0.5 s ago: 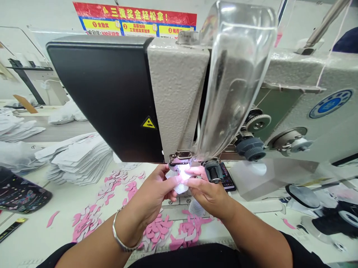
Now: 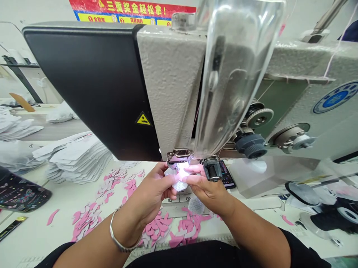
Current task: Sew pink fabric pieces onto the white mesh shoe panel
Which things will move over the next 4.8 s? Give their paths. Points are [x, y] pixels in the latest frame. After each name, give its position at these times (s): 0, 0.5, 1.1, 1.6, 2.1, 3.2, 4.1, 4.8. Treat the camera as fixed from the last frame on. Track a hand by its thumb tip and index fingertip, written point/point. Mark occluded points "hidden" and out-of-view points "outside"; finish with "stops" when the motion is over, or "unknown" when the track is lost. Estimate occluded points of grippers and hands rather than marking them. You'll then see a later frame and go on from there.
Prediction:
white mesh shoe panel: [181, 179] [180, 180] [180, 175] [223, 179] [225, 179] [196, 187] [195, 183] [202, 192]
blue-handled thread snips: [252, 216] [252, 216] [252, 216] [252, 216] [252, 216] hidden [242, 215] [209, 248]
left hand: [181, 174]/[178, 171] [181, 175]/[176, 170] [179, 171]/[176, 176] [176, 165]/[171, 170] [176, 164]/[171, 168] [159, 182]/[148, 184] [171, 198]/[168, 190] [193, 225]/[193, 212]
right hand: [191, 181]/[183, 182] [191, 181]/[183, 182] [190, 180]/[182, 176] [183, 188]/[179, 173] [184, 187]/[178, 174] [218, 190]/[213, 181] [244, 216]/[239, 214] [204, 241]/[204, 220]

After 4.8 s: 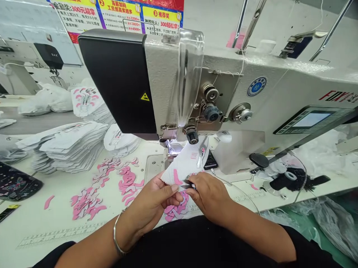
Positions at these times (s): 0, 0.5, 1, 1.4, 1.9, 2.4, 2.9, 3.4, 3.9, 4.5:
left hand: [180, 183]/[180, 178] [182, 187]/[181, 181] [181, 187]/[182, 182] [182, 190]/[182, 186] [181, 187]/[181, 183] stops
right hand: [188, 192]/[189, 181] [189, 194]/[189, 188] stops

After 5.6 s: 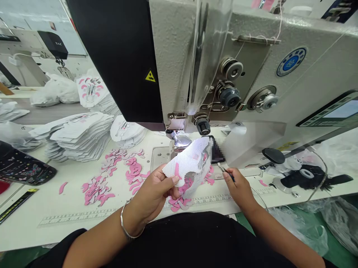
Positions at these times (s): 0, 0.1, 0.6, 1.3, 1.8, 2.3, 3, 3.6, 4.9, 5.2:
white mesh shoe panel: [192, 162] [193, 162] [203, 164] [201, 160] [201, 159] [192, 152] [194, 144] [195, 144] [186, 146] [186, 147]
blue-handled thread snips: [227, 173] [225, 179] hidden hidden hidden hidden hidden [232, 184] hidden hidden
left hand: [181, 176]/[181, 170] [180, 175]/[180, 168] [169, 166]/[171, 159] [170, 146]/[171, 159] [172, 150]/[167, 154] [170, 147]/[170, 155] [167, 143]/[165, 150] [171, 177]/[167, 182] [172, 143]/[168, 149] [172, 144]/[166, 150]
right hand: [224, 174]/[225, 173] [223, 177]/[224, 176] [227, 176]/[209, 162] [215, 154]/[210, 151] [213, 151]/[207, 149] [210, 137]/[207, 133] [208, 149]/[201, 153] [186, 177]/[185, 178] [190, 154]/[179, 148] [186, 158]/[179, 150]

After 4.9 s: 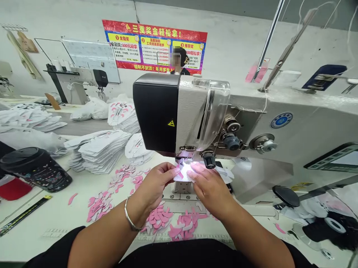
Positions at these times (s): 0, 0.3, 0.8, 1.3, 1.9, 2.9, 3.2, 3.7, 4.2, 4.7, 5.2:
left hand: [181, 169]/[176, 174] [181, 169]/[175, 174] [181, 170]/[176, 173] [181, 170]/[176, 173] [183, 170]/[177, 167] [185, 168]/[182, 169] [184, 168]/[182, 167] [185, 168]/[179, 172] [183, 180]/[185, 172] [185, 181]/[190, 175] [183, 180]/[189, 174]
right hand: [197, 181]/[187, 173] [193, 185]/[187, 176] [193, 185]/[188, 178] [194, 182]/[184, 177] [196, 184]/[184, 178] [199, 177]/[188, 176] [199, 176]/[189, 176] [199, 176]/[188, 175] [199, 177]/[190, 177] [201, 175]/[190, 176] [202, 180]/[190, 175]

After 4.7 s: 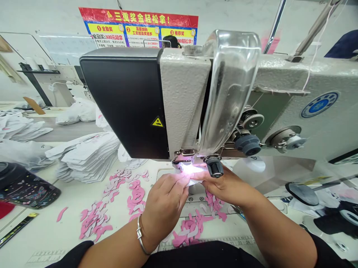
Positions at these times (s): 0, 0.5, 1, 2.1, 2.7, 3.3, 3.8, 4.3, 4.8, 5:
white mesh shoe panel: [191, 173] [191, 174] [193, 174] [190, 170] [187, 170] [187, 194] [190, 200] [187, 190] [186, 189] [183, 189]
curved pink fabric piece: hidden hidden hidden hidden hidden [170, 200] [175, 205] [177, 213] [174, 210] [174, 211]
left hand: [185, 186]/[191, 179] [184, 186]/[190, 178] [181, 185]/[188, 178] [179, 180]/[181, 173] [183, 161]/[181, 163] [167, 204]/[169, 196] [175, 153]/[175, 151] [164, 173]/[161, 169] [127, 184]/[127, 185] [129, 196]/[132, 194]
right hand: [204, 178]/[191, 180] [205, 184]/[191, 178] [204, 189]/[189, 177] [193, 183]/[186, 172] [200, 182]/[185, 170] [205, 191]/[186, 182] [207, 193]/[190, 190] [197, 212]/[189, 190] [195, 187]/[187, 181] [195, 186]/[186, 182]

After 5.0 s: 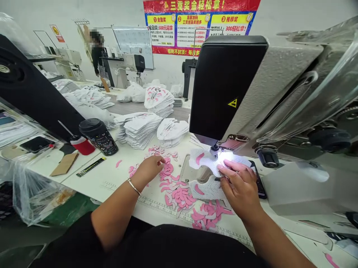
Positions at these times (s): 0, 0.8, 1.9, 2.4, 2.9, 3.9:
white mesh shoe panel: [215, 173] [214, 173] [229, 168] [221, 168] stops
curved pink fabric piece: hidden [161, 151] [204, 195] [213, 163] [214, 165] [215, 167]
left hand: [163, 166]/[165, 165] [159, 156]/[161, 157] [211, 201]/[206, 195] [213, 157]/[207, 157] [215, 159]/[208, 160] [212, 160]/[206, 162]
right hand: [225, 175]/[219, 168] [225, 175]/[218, 167] [214, 198]/[215, 205] [224, 175]/[220, 168] [223, 174]/[220, 169] [223, 177]/[217, 169]

